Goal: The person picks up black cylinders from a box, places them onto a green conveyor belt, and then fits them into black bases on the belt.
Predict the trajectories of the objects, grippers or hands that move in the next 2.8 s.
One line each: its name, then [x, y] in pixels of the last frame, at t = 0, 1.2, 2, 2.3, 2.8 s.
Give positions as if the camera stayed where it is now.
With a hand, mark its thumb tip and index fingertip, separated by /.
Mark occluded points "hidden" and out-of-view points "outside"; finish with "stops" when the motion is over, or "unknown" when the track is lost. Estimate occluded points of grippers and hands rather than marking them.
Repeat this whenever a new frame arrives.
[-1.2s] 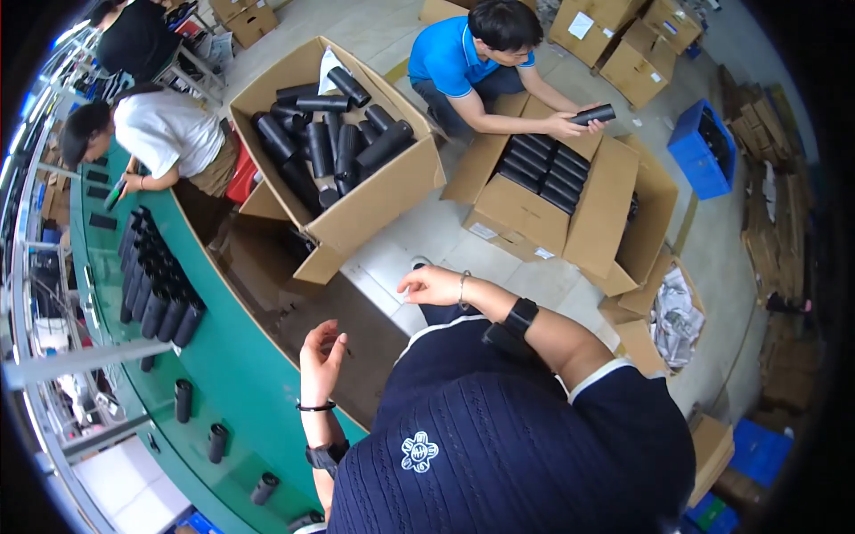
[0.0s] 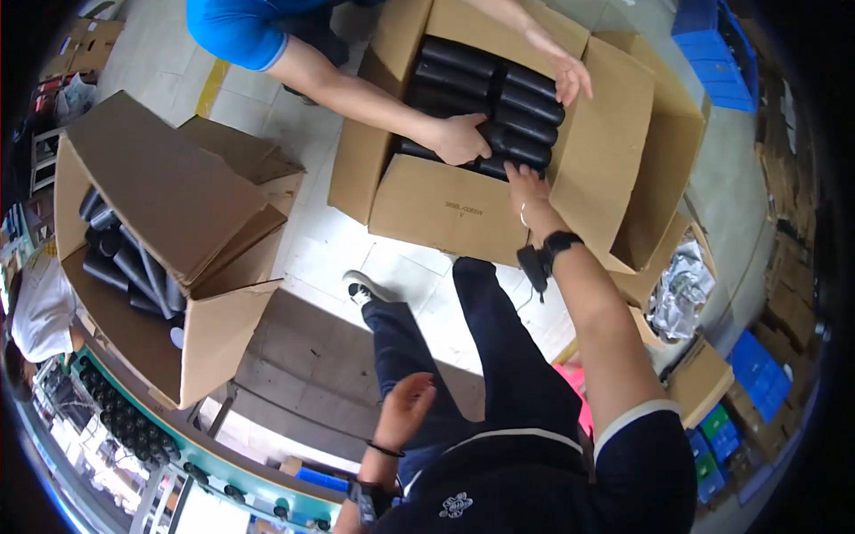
black cylinder: [509, 170] [547, 189] [382, 335] [367, 348] [324, 391]
left hand: [429, 389]/[427, 375] [471, 278]/[479, 269] [420, 380]/[389, 351] [407, 389]/[380, 361] [370, 414]/[349, 393]
right hand: [512, 186]/[513, 168] [575, 151]/[567, 141] [386, 304]/[375, 278] [365, 310]/[360, 287] [310, 374]/[300, 348]

